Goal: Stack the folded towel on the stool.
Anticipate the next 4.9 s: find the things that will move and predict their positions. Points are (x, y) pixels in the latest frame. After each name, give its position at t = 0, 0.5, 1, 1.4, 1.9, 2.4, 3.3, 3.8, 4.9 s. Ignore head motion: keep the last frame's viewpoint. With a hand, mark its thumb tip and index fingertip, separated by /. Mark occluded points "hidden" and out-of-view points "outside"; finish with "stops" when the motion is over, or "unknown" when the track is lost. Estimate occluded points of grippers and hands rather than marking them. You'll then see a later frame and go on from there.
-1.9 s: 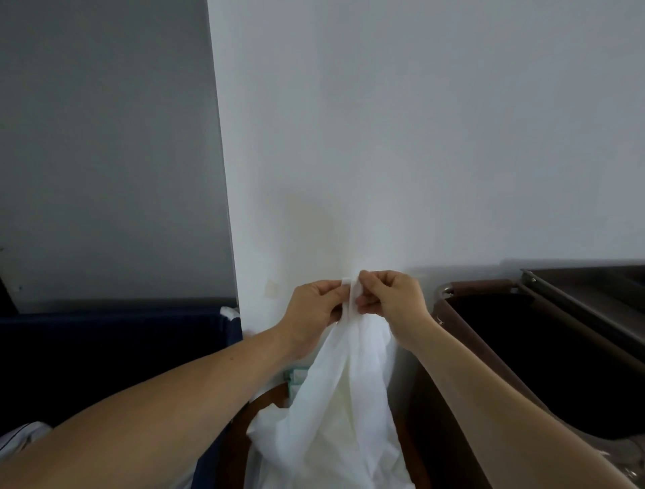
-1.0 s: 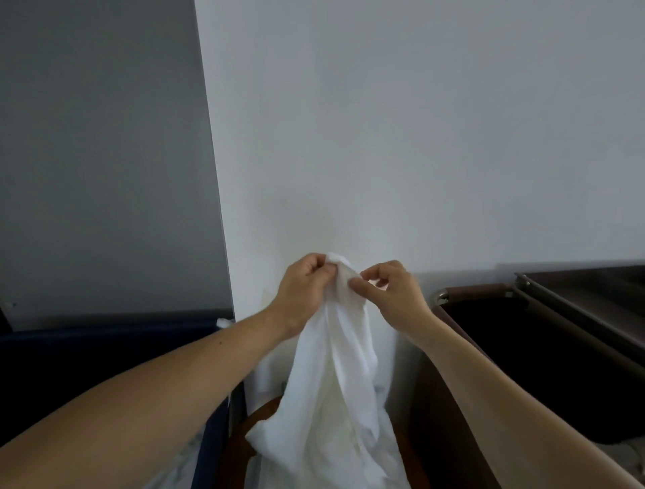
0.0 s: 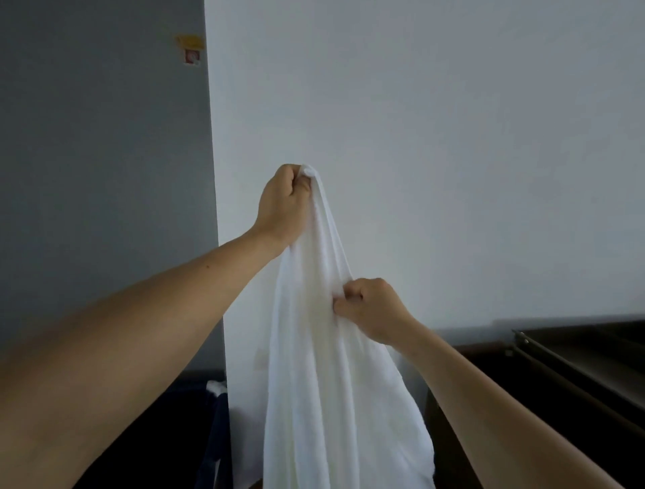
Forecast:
white towel: (328, 368) (336, 375) (315, 389) (314, 395) (313, 400) (331, 435) (333, 354) (323, 354) (345, 446)
left hand: (301, 170)/(307, 179) (286, 165)/(289, 180) (284, 179)/(287, 195) (251, 197)/(251, 212) (212, 236)/(217, 250) (334, 322)/(344, 319) (330, 183)/(326, 196) (283, 196)/(282, 211) (314, 310)/(314, 327)
right hand: (336, 305)/(361, 313) (376, 319)/(388, 335) (370, 380)/(394, 399) (388, 386)/(404, 403) (410, 350)/(407, 349) (349, 322)/(343, 323) (367, 269)/(383, 240) (423, 337)/(437, 362) (386, 324)/(387, 325)

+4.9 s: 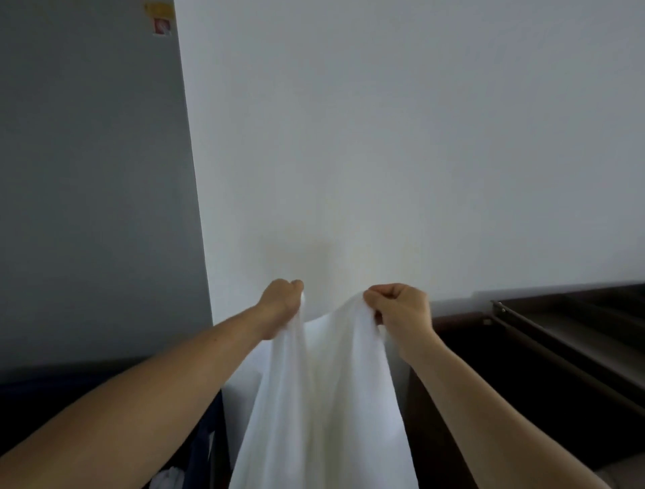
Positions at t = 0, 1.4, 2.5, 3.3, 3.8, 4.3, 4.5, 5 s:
white towel: (328, 408) (335, 422) (340, 343) (294, 366) (285, 386) (281, 383) (278, 382) (269, 393)
left hand: (296, 285)/(297, 301) (339, 321)/(324, 334) (330, 193)/(335, 197) (250, 233)/(255, 231) (252, 259)/(257, 256) (234, 256)/(239, 252) (237, 257)/(242, 254) (227, 253)/(231, 252)
right hand: (367, 295)/(367, 295) (339, 314)/(326, 319) (350, 288)/(387, 241) (388, 363)/(394, 368) (388, 385)/(373, 395) (377, 346)/(380, 346) (375, 365)/(376, 365) (350, 418)/(351, 408)

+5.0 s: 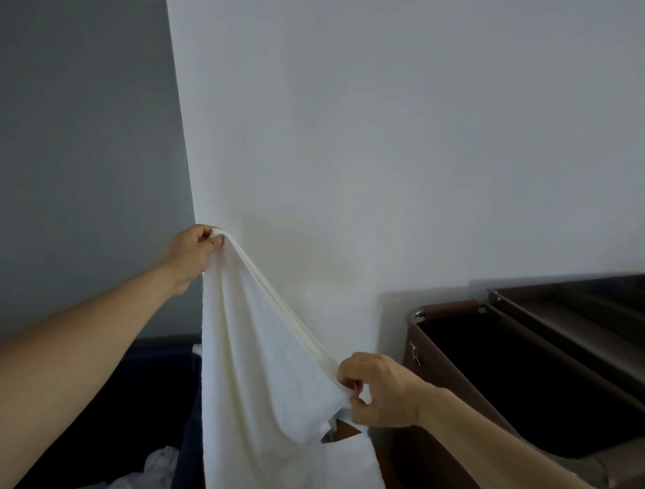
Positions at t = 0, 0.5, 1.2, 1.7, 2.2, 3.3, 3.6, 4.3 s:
white towel: (262, 378) (263, 352) (290, 320) (291, 317) (289, 310) (312, 260) (322, 363) outside
left hand: (220, 236)/(223, 234) (200, 216)/(205, 217) (172, 176)/(175, 184) (178, 162)/(176, 166) (171, 145)/(169, 149) (198, 148)/(194, 152) (182, 205)/(181, 209) outside
right hand: (343, 404)/(344, 394) (356, 337)/(368, 339) (384, 182)/(393, 172) (391, 172)/(396, 173) (401, 146)/(407, 148) (406, 147)/(411, 149) (431, 195)/(438, 196) outside

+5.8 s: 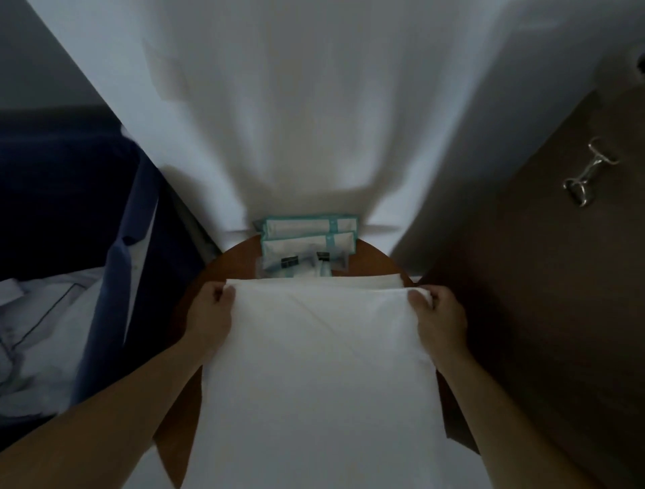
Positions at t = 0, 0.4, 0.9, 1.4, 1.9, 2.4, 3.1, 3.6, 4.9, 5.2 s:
white towel: (322, 388) (328, 413) (325, 401) (326, 387) (325, 387) (329, 386) (327, 368) (324, 369) (326, 339) (326, 339)
left hand: (230, 286)/(231, 290) (276, 336)/(256, 293) (293, 376)/(286, 331) (227, 468)/(211, 445) outside outside (207, 407)/(209, 363) (230, 444)/(223, 427) (240, 467)/(228, 393) outside
right hand: (412, 291)/(419, 290) (376, 342)/(410, 304) (351, 381)/(372, 341) (398, 475)/(447, 449) (396, 479)/(434, 473) outside/(421, 484) (412, 387)/(428, 358) (399, 415)/(423, 410) (300, 471)/(329, 394) (49, 396)/(94, 311)

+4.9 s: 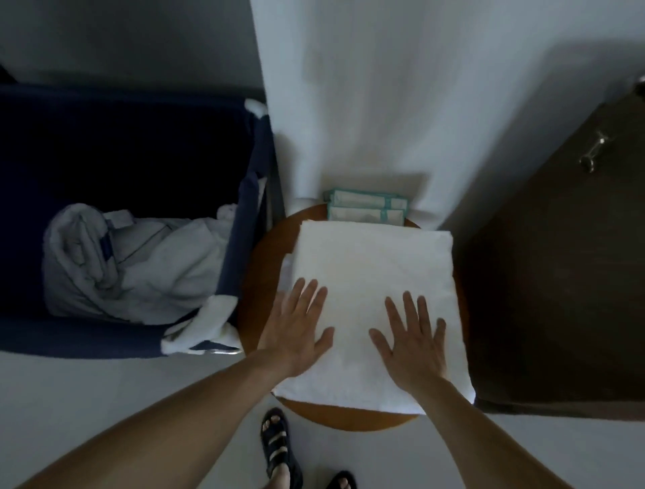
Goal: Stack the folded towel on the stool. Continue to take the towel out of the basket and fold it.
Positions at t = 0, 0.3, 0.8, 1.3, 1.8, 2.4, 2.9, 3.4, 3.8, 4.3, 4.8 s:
white towel: (181, 267) (181, 267) (181, 267) (181, 267) (168, 235) (100, 93) outside outside (374, 128) (473, 122) (480, 205)
left hand: (332, 323)/(320, 283) (198, 228)/(181, 193) (127, 251)/(120, 237) (155, 273)/(150, 262) (152, 257)/(152, 227) (144, 66)/(137, 46) outside unknown
right hand: (375, 328)/(392, 293) (251, 231)/(268, 195) (175, 258)/(183, 227) (202, 288)/(192, 259) (183, 231)/(183, 235) outside (142, 13)/outside outside (393, 118)/(461, 60) outside outside

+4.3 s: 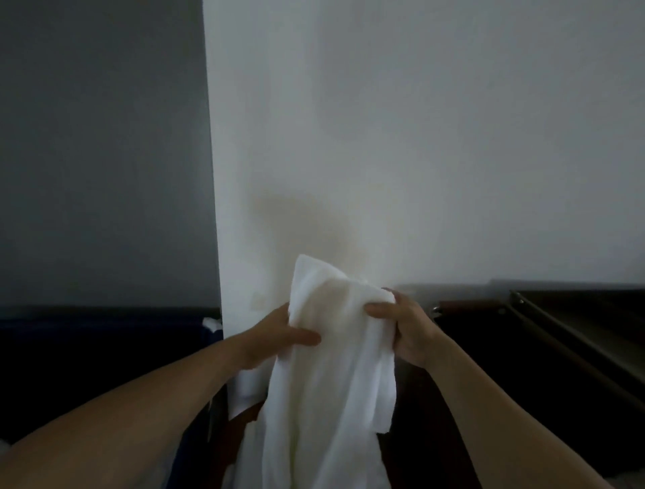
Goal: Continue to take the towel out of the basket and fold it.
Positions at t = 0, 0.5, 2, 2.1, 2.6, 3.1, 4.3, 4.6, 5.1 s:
white towel: (331, 373) (329, 417) (315, 398) (314, 404) (310, 382) (326, 390) (332, 424) (314, 429) (324, 422)
left hand: (324, 338)/(323, 305) (327, 343)/(334, 307) (283, 269)/(291, 271) (306, 328)/(315, 293) (320, 283)/(332, 272) (294, 333)/(298, 312) (341, 340)/(336, 346) (322, 346)/(322, 359) (316, 316)/(312, 324)
right hand: (364, 314)/(355, 300) (340, 301)/(333, 285) (346, 348)/(345, 342) (346, 330)/(338, 325) (347, 353)/(351, 336) (369, 302)/(384, 299) (357, 338)/(357, 329) (351, 350)/(361, 341) (353, 362)/(358, 360)

